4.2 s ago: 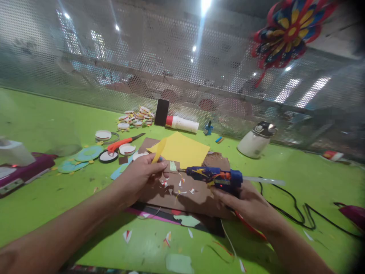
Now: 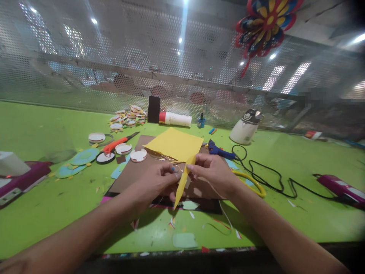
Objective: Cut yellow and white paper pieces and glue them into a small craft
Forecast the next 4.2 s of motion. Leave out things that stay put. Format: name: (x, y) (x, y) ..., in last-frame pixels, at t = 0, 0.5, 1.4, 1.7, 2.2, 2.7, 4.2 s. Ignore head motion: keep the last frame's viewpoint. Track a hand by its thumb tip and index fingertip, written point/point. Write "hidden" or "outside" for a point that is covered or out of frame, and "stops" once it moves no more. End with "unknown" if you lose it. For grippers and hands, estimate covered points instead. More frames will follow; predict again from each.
left hand: (187, 173)/(184, 178) (186, 173)/(182, 179) (187, 173)/(181, 179) (190, 177)/(179, 177) (192, 180)/(181, 178) (192, 184)/(180, 181) (186, 172)/(181, 178)

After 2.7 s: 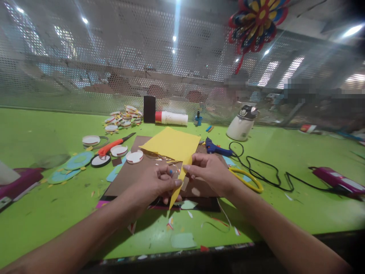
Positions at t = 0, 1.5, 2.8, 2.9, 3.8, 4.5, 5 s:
narrow pointed yellow paper cutout: (179, 183) (179, 181) (179, 179) (179, 179) (176, 182) (178, 189) (177, 191)
left hand: (189, 183)/(177, 181) (182, 172)/(177, 178) (185, 175)/(175, 175) (186, 175)/(176, 175) (183, 169)/(186, 173) (184, 176)/(188, 179) (186, 179)/(186, 182)
right hand: (183, 168)/(185, 172) (182, 166)/(186, 174) (178, 174)/(179, 177) (179, 174)/(178, 176) (184, 163)/(188, 171) (183, 170)/(184, 175) (183, 168)/(185, 175)

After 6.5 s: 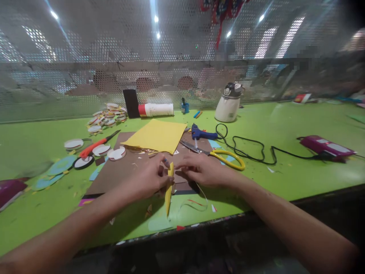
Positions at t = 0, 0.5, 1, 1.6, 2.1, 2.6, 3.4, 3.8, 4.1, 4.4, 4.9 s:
narrow pointed yellow paper cutout: (169, 187) (164, 193) stops
small blue paint jar: (185, 108) (185, 108) (185, 108) (185, 108) (185, 109) (181, 103) (183, 149) (183, 152) stops
black marker with blue-painted tip: (183, 101) (183, 101) (183, 101) (183, 101) (185, 102) (183, 93) (188, 143) (187, 137) (191, 131) (197, 130) (185, 139)
left hand: (174, 179)/(169, 172) (155, 177)/(152, 184) (162, 186)/(164, 193) (154, 178)/(162, 178) unknown
right hand: (183, 172)/(171, 175) (194, 155)/(185, 155) (211, 132)/(208, 132) (197, 109)/(198, 107) (184, 107)/(186, 105) (180, 102)/(183, 99) (185, 154)/(182, 136) (186, 135)/(187, 137) (197, 122)/(198, 131) (207, 115)/(207, 125) (202, 120)/(197, 132)

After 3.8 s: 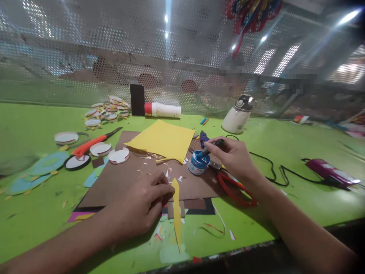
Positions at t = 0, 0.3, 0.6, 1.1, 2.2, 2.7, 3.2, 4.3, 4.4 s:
black marker with blue-painted tip: (211, 149) (219, 144) (224, 143) (216, 154) (195, 174) (194, 174) (194, 174) (199, 172) (198, 173)
left hand: (163, 196)/(177, 196) (164, 196)/(177, 197) (164, 197)/(176, 200) (160, 203)/(171, 209) stops
right hand: (205, 146)/(205, 147) (221, 133)/(220, 143) (235, 127)/(230, 138) (233, 134)/(223, 146) (198, 171)/(197, 170) (197, 171)/(196, 170) (196, 170)/(196, 170) (206, 164)/(204, 167) (205, 165)/(203, 168)

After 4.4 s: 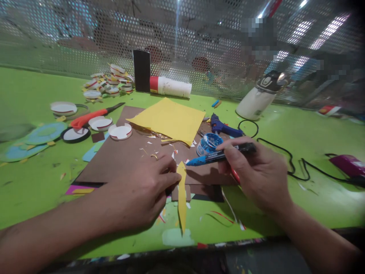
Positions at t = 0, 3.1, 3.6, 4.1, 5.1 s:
black marker with blue-painted tip: (220, 155) (212, 168) (211, 169) (209, 169) (208, 172)
right hand: (224, 148)/(220, 152) (212, 168)/(206, 165) (213, 170)/(206, 166) (211, 170)/(205, 167) (207, 179)/(200, 172)

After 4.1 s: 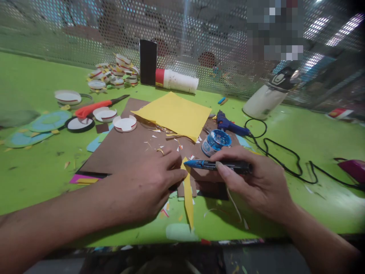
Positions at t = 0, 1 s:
right hand: (219, 167)/(213, 163) (215, 176)/(208, 168)

